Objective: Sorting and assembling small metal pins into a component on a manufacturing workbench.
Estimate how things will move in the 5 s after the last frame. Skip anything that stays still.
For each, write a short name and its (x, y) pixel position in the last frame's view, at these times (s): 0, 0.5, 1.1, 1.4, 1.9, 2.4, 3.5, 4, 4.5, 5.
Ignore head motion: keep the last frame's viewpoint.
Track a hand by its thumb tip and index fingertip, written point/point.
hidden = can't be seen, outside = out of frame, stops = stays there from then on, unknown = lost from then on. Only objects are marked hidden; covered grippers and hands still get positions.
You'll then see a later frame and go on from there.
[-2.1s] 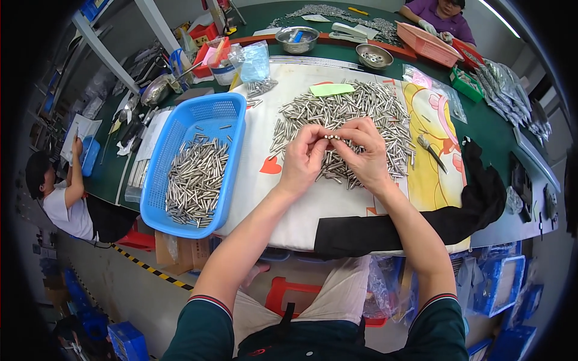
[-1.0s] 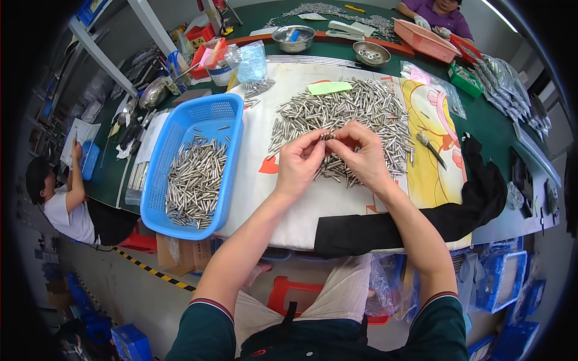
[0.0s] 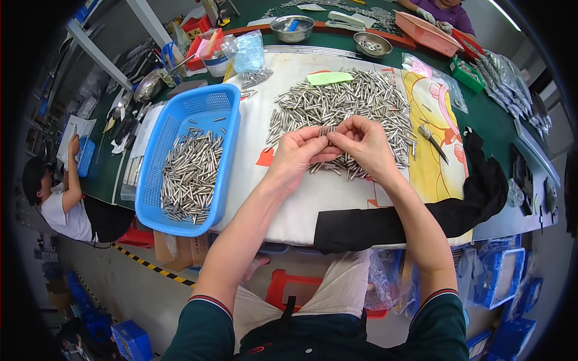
bunch of small metal pins: (327, 131) (323, 135) (329, 152) (338, 152) (341, 150) (337, 147) (335, 143) (330, 142) hidden hidden
single metal pin: hidden hidden hidden hidden hidden hidden hidden hidden (347, 144) (319, 185)
left hand: (323, 136)/(331, 134) (324, 140)/(330, 136) (335, 163)/(342, 145) (333, 160)/(336, 131) (336, 157)/(349, 145) (335, 156)/(346, 146) (332, 148)/(341, 145) (328, 145)/(336, 140) (225, 156)/(213, 134) (320, 193)/(319, 187)
right hand: (330, 136)/(334, 138) (328, 138)/(331, 136) (324, 144)/(331, 153) (330, 131)/(330, 158) (326, 131)/(346, 158) (323, 142)/(345, 159) (324, 137)/(340, 163) (325, 134)/(342, 162) (334, 118)/(344, 154) (354, 124)/(356, 132)

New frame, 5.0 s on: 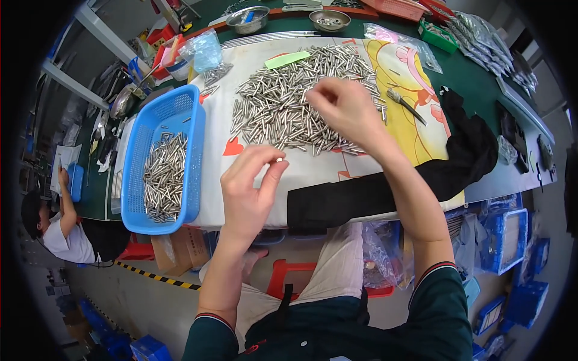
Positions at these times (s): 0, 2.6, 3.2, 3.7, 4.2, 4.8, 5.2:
single metal pin: (280, 160) (305, 192) (306, 193) (307, 194) (303, 190) (203, 172) hidden
metal blade tool with taped handle: (406, 106) (320, 188) (319, 187) (309, 188) (375, 131) (413, 96) (403, 93)
left hand: (283, 168)/(280, 162) (297, 197)/(296, 195) (299, 198)/(297, 195) (299, 199)/(298, 196) (294, 194)/(293, 192) (194, 181)/(191, 175) (259, 162)/(259, 157)
right hand: (311, 94)/(317, 103) (358, 129)/(357, 171) (364, 129)/(359, 172) (331, 136)/(333, 179) (385, 76)/(377, 107) (374, 68)/(374, 63) (293, 144)/(295, 135)

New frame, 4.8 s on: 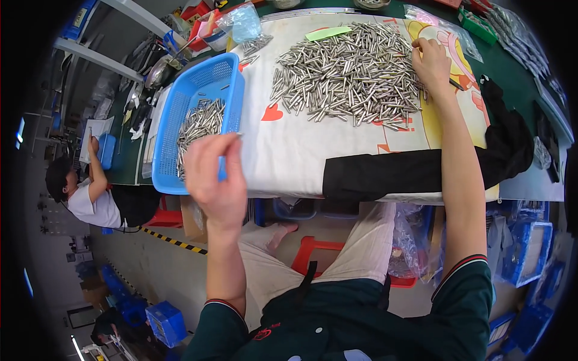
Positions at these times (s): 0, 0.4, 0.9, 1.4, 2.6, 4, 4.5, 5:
metal blade tool with taped handle: (451, 81) (441, 75) stops
bunch of small metal pins: hidden hidden hidden (307, 131) (316, 109) (327, 79) stops
left hand: (230, 143)/(227, 136) (296, 132)/(296, 126) (313, 123)/(311, 115) (301, 136)/(298, 124) (299, 123)/(299, 117) (320, 82)/(321, 76) (319, 86)/(319, 79) (320, 87)/(319, 80)
right hand: (412, 50)/(412, 46) (331, 117)/(333, 108) (338, 101)/(340, 97) (315, 132)/(312, 125) (329, 100)/(329, 98) (331, 89)/(331, 79) (328, 90)/(326, 78) (330, 90)/(324, 80)

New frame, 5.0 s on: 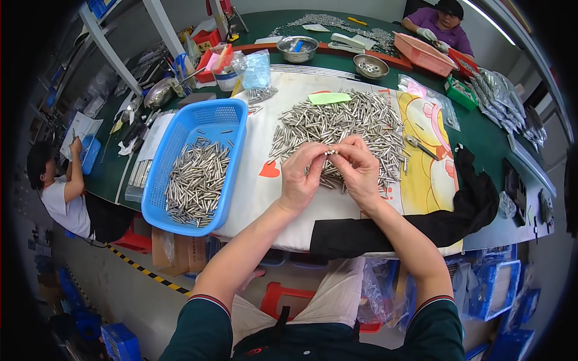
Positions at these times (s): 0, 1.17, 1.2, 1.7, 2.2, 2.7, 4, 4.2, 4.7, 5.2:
bunch of small metal pins: (330, 153) (328, 149) (327, 150) (325, 151) (329, 158) (326, 165) (328, 160) (328, 162) stops
left hand: (322, 155)/(323, 150) (323, 154)/(328, 152) (323, 154)/(328, 153) (324, 155)/(331, 156) (327, 162)/(332, 163) (329, 167)/(336, 166) (324, 162)/(329, 157) (326, 164)/(332, 156) (327, 166)/(332, 154) (329, 169)/(333, 154)
right hand: (329, 158)/(326, 149) (331, 155)/(331, 157) (332, 155)/(331, 157) (331, 156)/(332, 159) (333, 158)/(334, 157) (330, 158)/(336, 165) (333, 161)/(333, 154) (334, 161)/(332, 157) (328, 161)/(326, 158) (328, 161)/(326, 161)

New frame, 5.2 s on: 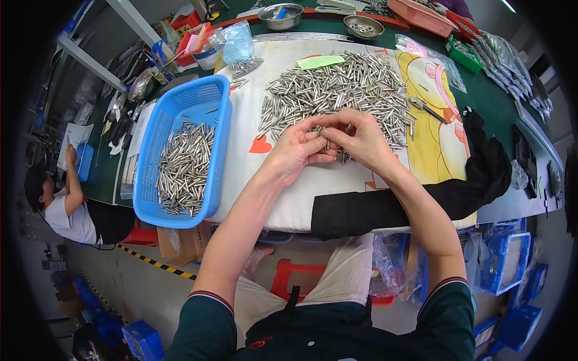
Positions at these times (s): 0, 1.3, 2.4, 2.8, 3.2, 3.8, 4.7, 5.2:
bunch of small metal pins: (322, 132) (340, 137) (336, 133) (336, 130) (335, 129) hidden hidden hidden
single metal pin: hidden hidden hidden hidden hidden (337, 102) (238, 90) hidden
left hand: (326, 138)/(330, 120) (333, 144)/(344, 132) (329, 140)/(337, 131) (329, 139)/(336, 132) unknown
right hand: (324, 128)/(323, 128) (324, 116)/(347, 147) (319, 135)/(344, 149) (318, 132)/(345, 150) (319, 130)/(344, 148) (332, 110)/(339, 139) (241, 95)/(250, 95) (327, 154)/(327, 147)

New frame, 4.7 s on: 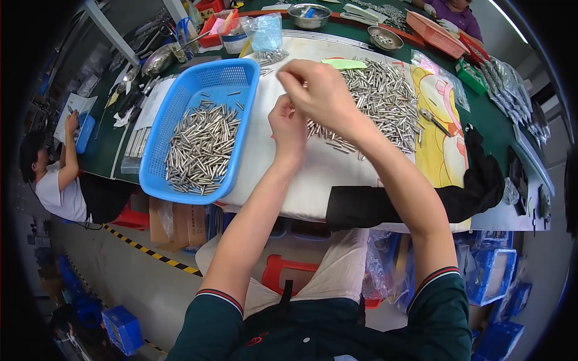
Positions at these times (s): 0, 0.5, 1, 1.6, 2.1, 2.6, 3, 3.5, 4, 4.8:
left hand: (305, 95)/(306, 90) (318, 106)/(320, 107) (288, 126)/(291, 124) (301, 154)/(310, 142) (293, 156)/(294, 147) (296, 149)/(292, 147) (283, 152)/(283, 150) (284, 148)/(285, 143) (340, 115)/(344, 106) (338, 116)/(343, 111)
right hand: (281, 79)/(286, 82) (346, 149)/(347, 143) (334, 147)/(337, 145) (336, 147)/(339, 144) (331, 152)/(334, 149) (336, 157)/(339, 154) (333, 155)/(335, 154) (338, 151)/(338, 150) (351, 118)/(353, 112) (346, 117)/(348, 118)

